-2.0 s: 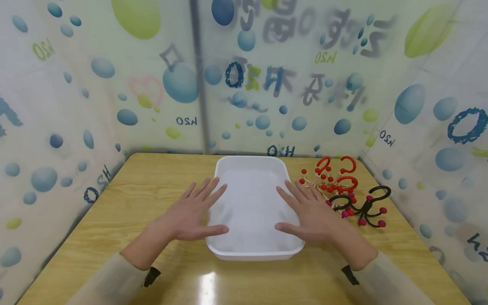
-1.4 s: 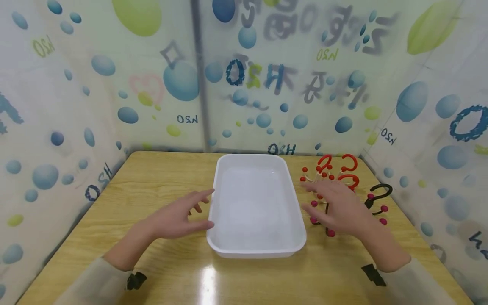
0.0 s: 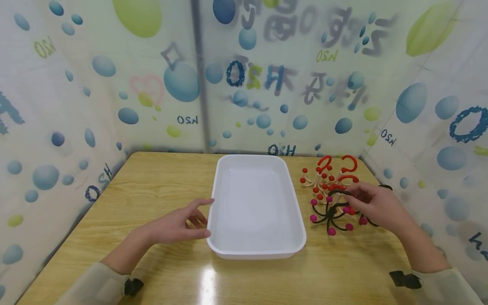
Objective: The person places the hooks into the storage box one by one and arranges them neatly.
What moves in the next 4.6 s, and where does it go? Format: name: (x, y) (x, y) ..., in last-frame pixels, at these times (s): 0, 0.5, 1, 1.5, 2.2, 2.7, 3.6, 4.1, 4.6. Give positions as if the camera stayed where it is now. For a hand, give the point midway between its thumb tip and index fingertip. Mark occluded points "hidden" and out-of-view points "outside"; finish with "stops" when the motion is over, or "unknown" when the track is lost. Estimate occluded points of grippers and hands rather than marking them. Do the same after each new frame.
black hook with pink ball tips: (332, 213) (326, 202) (289, 183) (252, 177) (236, 173) stops
right hand: (341, 198) (334, 184) (295, 162) (254, 158) (236, 156) (237, 156) (287, 164) (334, 171) (348, 178)

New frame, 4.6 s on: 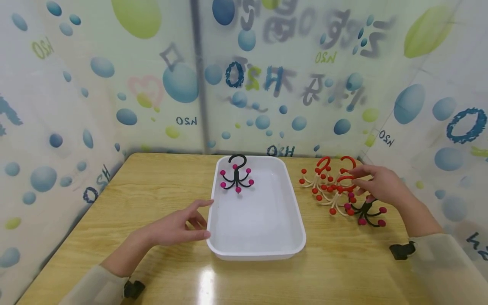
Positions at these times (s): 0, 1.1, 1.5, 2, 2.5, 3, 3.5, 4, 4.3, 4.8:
cream hook with red top and ball tips: (337, 194) (333, 188) (319, 182) (288, 173) (266, 171) (263, 173) stops
right hand: (347, 178) (339, 172) (326, 164) (293, 154) (270, 152) (265, 155) (266, 158) (268, 157) (275, 158) (295, 167)

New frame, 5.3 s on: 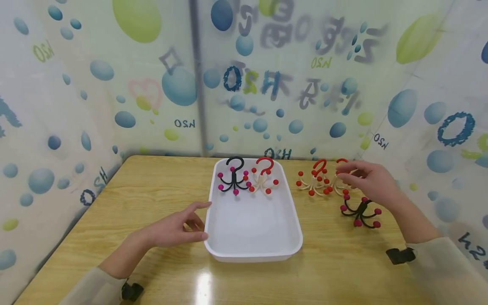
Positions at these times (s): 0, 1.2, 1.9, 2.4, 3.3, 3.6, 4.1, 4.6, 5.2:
black hook with pink ball tips: (361, 208) (362, 207) (359, 205) (338, 198) (267, 191) (247, 192) (237, 194) stops
right hand: (334, 174) (377, 193) (371, 191) (350, 183) (272, 174) (250, 175) (238, 179) (239, 180) (255, 178)

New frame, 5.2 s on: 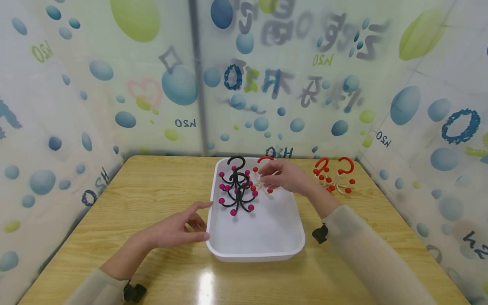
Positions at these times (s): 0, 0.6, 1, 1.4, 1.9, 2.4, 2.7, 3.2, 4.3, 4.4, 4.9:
cream hook with red top and ball tips: (340, 175) (340, 175) (340, 175) (340, 175) (340, 174) (341, 172) (346, 172) (348, 178) (290, 190) (283, 190) (270, 189)
right hand: (256, 178) (292, 183) (315, 185) (347, 170) (347, 164) (345, 162) (349, 160) (355, 166) (296, 173) (289, 173) (273, 173)

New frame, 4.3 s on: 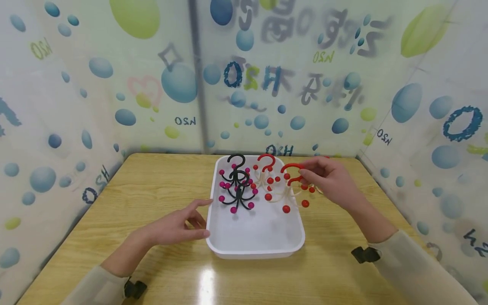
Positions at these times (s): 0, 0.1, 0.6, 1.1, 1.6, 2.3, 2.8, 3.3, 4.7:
cream hook with red top and ball tips: (289, 188) (283, 188) (269, 186) (267, 193) stops
right hand: (295, 171) (289, 171) (273, 171) (270, 178) (272, 178) (274, 179) (291, 181) (317, 180) (327, 162)

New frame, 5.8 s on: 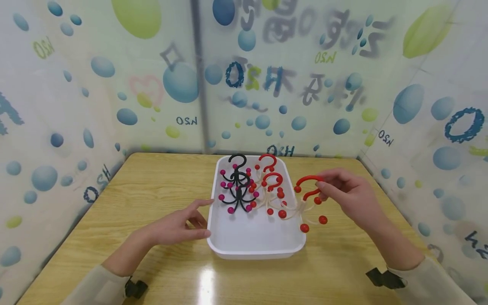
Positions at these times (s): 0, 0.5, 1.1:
cream hook with red top and ball tips: (304, 203) (264, 212) (257, 218)
right hand: (313, 182) (269, 193) (261, 201)

